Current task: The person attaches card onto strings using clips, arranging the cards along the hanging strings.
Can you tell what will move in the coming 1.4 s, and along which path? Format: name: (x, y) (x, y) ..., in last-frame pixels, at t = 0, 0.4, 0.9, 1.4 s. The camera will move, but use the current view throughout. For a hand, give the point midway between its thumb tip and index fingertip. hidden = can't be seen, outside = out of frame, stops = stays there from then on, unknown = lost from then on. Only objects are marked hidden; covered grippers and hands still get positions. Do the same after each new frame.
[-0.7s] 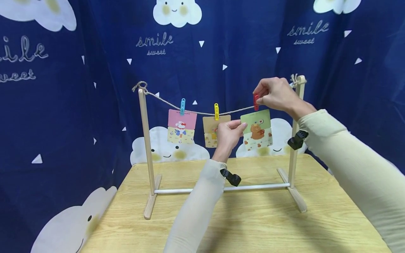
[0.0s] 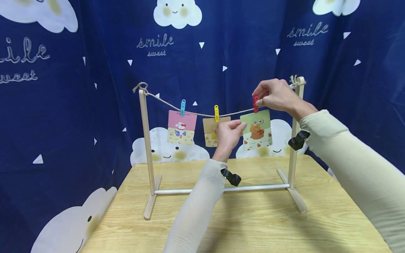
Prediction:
left hand: (247, 123) (247, 121) (246, 123) (237, 125)

